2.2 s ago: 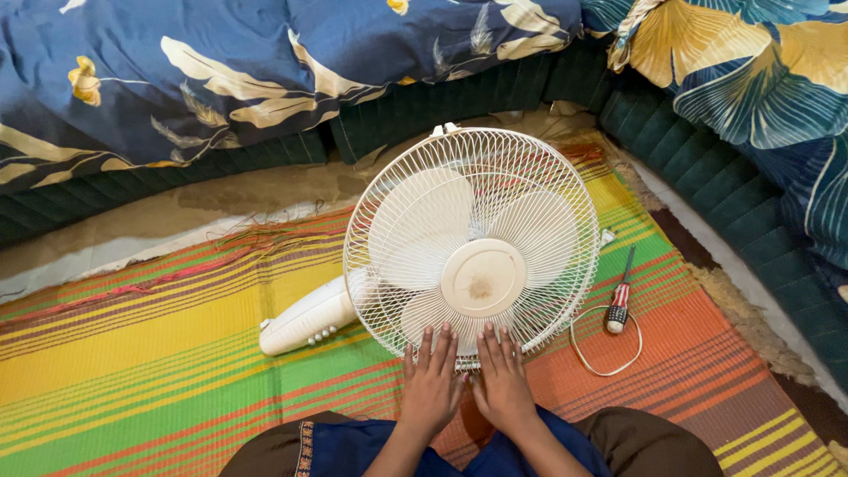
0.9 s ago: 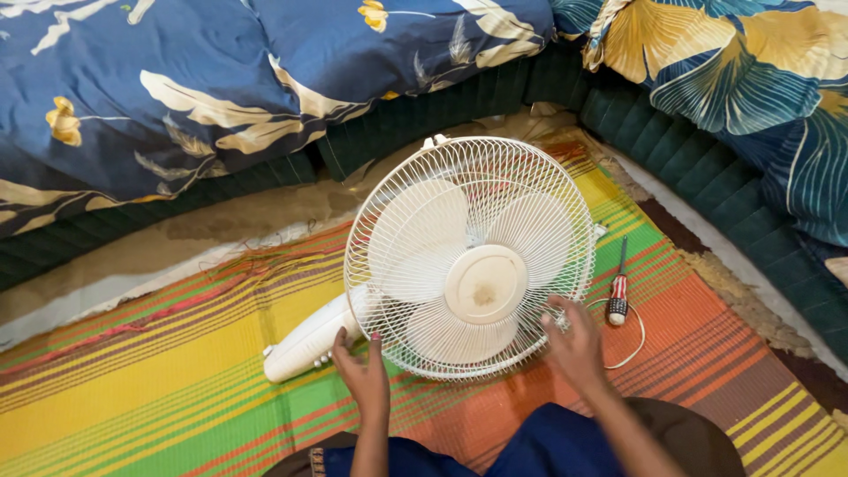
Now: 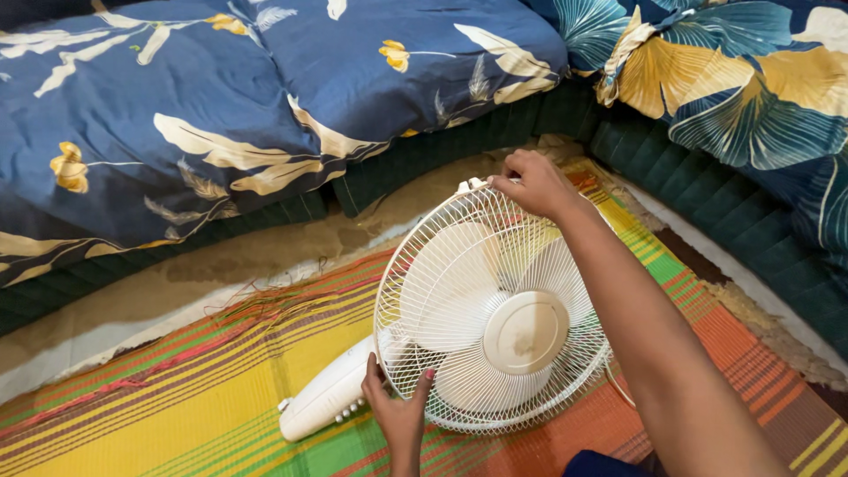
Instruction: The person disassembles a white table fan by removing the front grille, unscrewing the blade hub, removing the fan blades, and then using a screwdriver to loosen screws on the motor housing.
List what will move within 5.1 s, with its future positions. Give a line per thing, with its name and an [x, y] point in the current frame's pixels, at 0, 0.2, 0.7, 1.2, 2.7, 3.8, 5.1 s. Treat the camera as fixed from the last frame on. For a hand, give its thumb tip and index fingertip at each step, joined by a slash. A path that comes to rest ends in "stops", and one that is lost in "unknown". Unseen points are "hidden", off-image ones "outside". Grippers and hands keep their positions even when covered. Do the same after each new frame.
white table fan: [466, 307] [468, 308] [486, 324] [486, 328] [491, 332] [497, 332] [489, 314]
white wire front grille: [514, 321] [516, 322] [526, 343] [520, 350] [525, 353] [530, 370] [512, 347]
white plastic rim ring: [497, 305] [498, 306] [516, 322] [508, 328] [521, 334] [524, 371] [509, 372]
three-blade fan propeller: [501, 315] [502, 317] [517, 338] [514, 339] [518, 343] [523, 339] [504, 324]
left hand: [432, 369]/[370, 357] [435, 368]/[377, 353] [439, 355]/[377, 335] [468, 204]/[459, 220] [472, 215]/[466, 229] [460, 268]/[430, 238] [412, 418]/[389, 398]
right hand: [494, 184]/[510, 183] [498, 186]/[513, 182] [506, 242]/[542, 203] [510, 239]/[534, 215] [510, 184]/[525, 199] [495, 241]/[501, 237] [666, 364]/[651, 358]

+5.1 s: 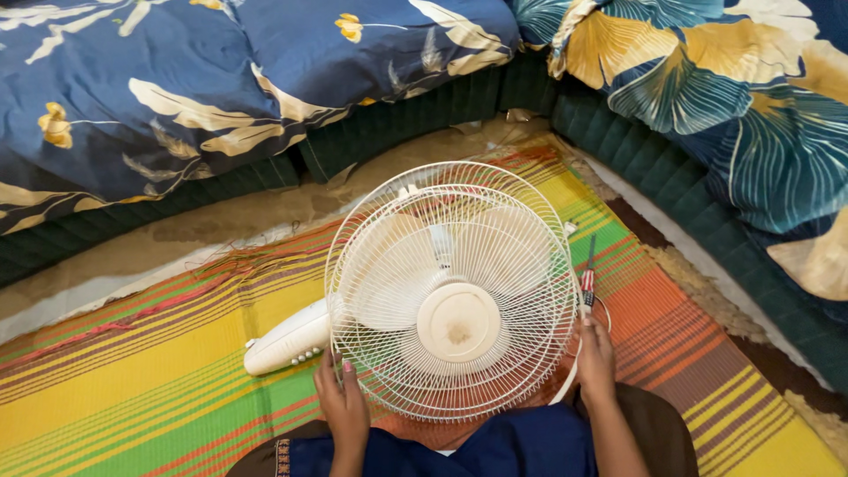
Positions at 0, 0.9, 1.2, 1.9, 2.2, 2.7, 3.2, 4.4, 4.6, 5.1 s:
white table fan: [437, 282] [420, 279] stops
white wire front grille: [456, 313] [443, 315] [439, 316] [439, 321] [440, 324] [447, 320] [451, 321] [762, 291] [689, 289] [646, 288]
white plastic rim ring: [457, 338] [711, 287] outside [637, 303] stops
three-blade fan propeller: [450, 291] [442, 295] [437, 296] [436, 300] [435, 303] [444, 296] [446, 293] [447, 296] [445, 293] [441, 300]
left hand: [346, 366]/[329, 349] [337, 367]/[329, 362] [335, 367]/[328, 367] [342, 366]/[327, 374] [345, 368]/[324, 373] [348, 362]/[334, 360] [340, 362]/[333, 356] [361, 361]/[352, 363] stops

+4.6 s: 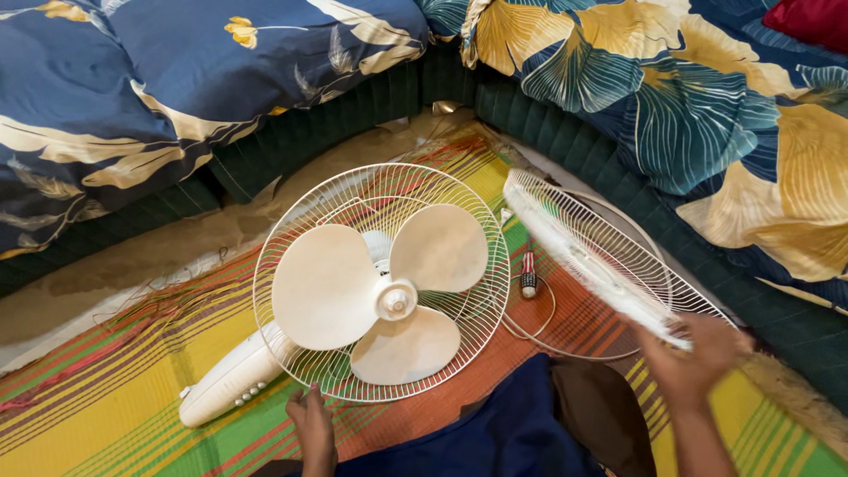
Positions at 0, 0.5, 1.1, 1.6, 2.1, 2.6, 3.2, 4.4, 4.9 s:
white table fan: [368, 291] [366, 294] [367, 290] [372, 288] [371, 287] [380, 298] [380, 318] [372, 321] [372, 321]
white wire front grille: [616, 262] [581, 265] [569, 260] stops
three-blade fan propeller: [394, 299] [391, 307] [392, 302] [393, 299] [380, 286] [392, 308] [398, 337] [392, 337] [390, 339]
left hand: [312, 387]/[304, 390] [306, 385]/[300, 391] [319, 379]/[323, 383] [324, 381]/[324, 386] [313, 400]/[302, 398] [330, 398]/[312, 402] [328, 390]/[269, 395] [353, 382]/[284, 376] [332, 376]/[275, 365]
right hand: [632, 319]/[670, 321] [547, 319]/[557, 312] [516, 319]/[522, 301] [498, 320]/[510, 291] [490, 321]/[508, 282] [498, 302]/[509, 281] [462, 338]/[477, 314] [389, 355]/[394, 339] [390, 359]/[398, 339]

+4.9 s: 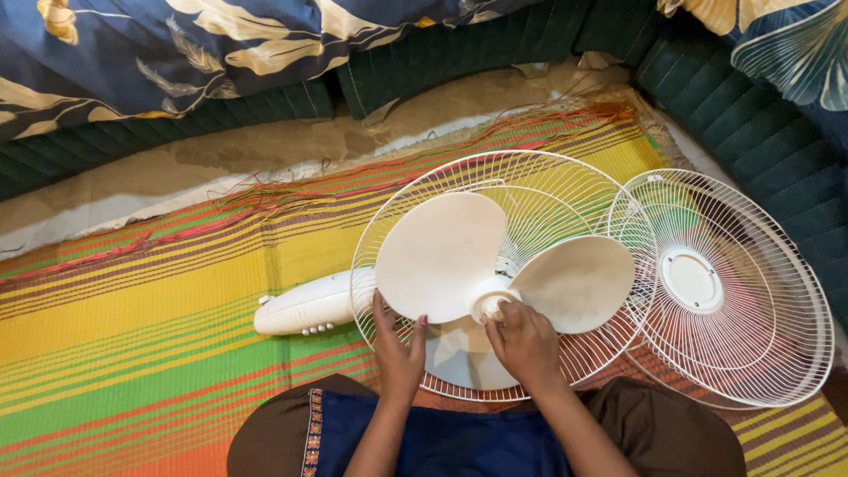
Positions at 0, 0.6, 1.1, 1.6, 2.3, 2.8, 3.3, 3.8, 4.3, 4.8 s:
left hand: [426, 318]/[376, 289] [428, 324]/[408, 308] [431, 325]/[411, 313] [395, 321]/[369, 316] [410, 324]/[381, 330] [406, 329]/[384, 324] [440, 380]/[393, 358] [446, 359]/[415, 328] [406, 309]/[405, 305] [416, 325]/[416, 325]
right hand: [486, 320]/[503, 304] [487, 316]/[509, 311] [485, 314]/[506, 308] [594, 316]/[650, 313] [600, 264]/[653, 230] outside/[660, 459] unknown

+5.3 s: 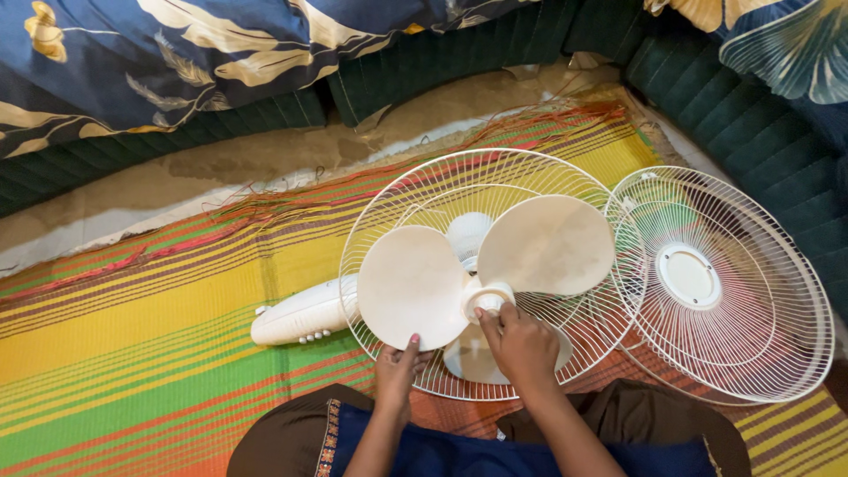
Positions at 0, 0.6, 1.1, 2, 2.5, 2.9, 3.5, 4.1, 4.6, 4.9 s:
white wire front grille: [704, 278] [704, 278] [704, 278] [766, 256] [761, 262] [747, 267] [734, 278] [712, 277] [712, 277] [691, 283]
white plastic rim ring: [698, 301] [698, 301] [698, 301] [698, 301] [698, 301] [698, 301] [698, 301] [698, 301] [698, 301] [677, 294]
flag-pattern screwdriver: hidden hidden hidden [672, 273] [654, 316] [687, 337] [602, 441] [676, 362] [721, 365] [737, 415]
three-blade fan propeller: [489, 301] [490, 300] [486, 299] [508, 296] stops
left hand: [415, 336]/[416, 338] [399, 328]/[392, 323] [417, 347]/[410, 344] [678, 314]/[659, 280] [661, 317]/[648, 301] [674, 357]/[675, 356] [544, 457]/[555, 456] [624, 417]/[626, 407] [667, 407]/[672, 381] [542, 399]/[548, 386]
right hand: [481, 313]/[503, 323] [485, 321]/[493, 303] [639, 331]/[677, 302] [742, 323]/[741, 322] [722, 322]/[721, 324] [704, 324]/[707, 326] [676, 341]/[690, 338] [661, 324]/[633, 318] [734, 342]/[738, 337] [740, 381]/[759, 392]

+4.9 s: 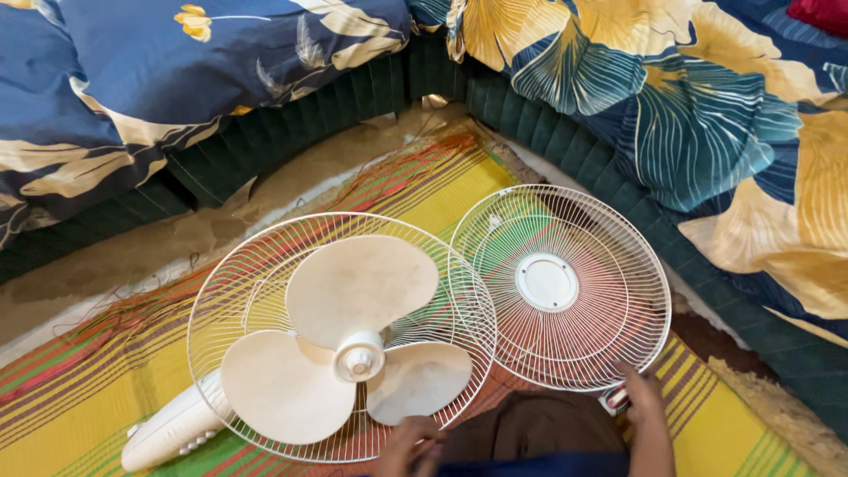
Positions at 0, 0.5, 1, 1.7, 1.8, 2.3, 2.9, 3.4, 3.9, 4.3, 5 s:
white wire front grille: [554, 285] [493, 213] [469, 209] stops
white plastic rim ring: [554, 294] [493, 222] [467, 219] stops
flag-pattern screwdriver: [623, 394] [525, 310] [552, 340] [513, 371] stops
three-blade fan propeller: [359, 358] [363, 361] [370, 365] [380, 353] [370, 359] [369, 364] [380, 358] [379, 354] [379, 355] [378, 356] [371, 357]
left hand: [436, 446]/[436, 432] [273, 423]/[261, 414] [244, 421]/[227, 417] [319, 430]/[259, 428] [319, 430]/[261, 425] [324, 429]/[256, 434] [324, 425]/[251, 438] [324, 425]/[258, 435] [324, 424]/[255, 433] [324, 426]/[260, 434] [332, 425]/[275, 411]
right hand: [619, 360]/[640, 363] [518, 281]/[522, 273] [533, 319]/[548, 321] [400, 373]/[413, 348] [376, 376]/[392, 348] [375, 376]/[384, 357] [380, 377]/[381, 359] [379, 377]/[392, 354] [382, 379]/[387, 356] stops

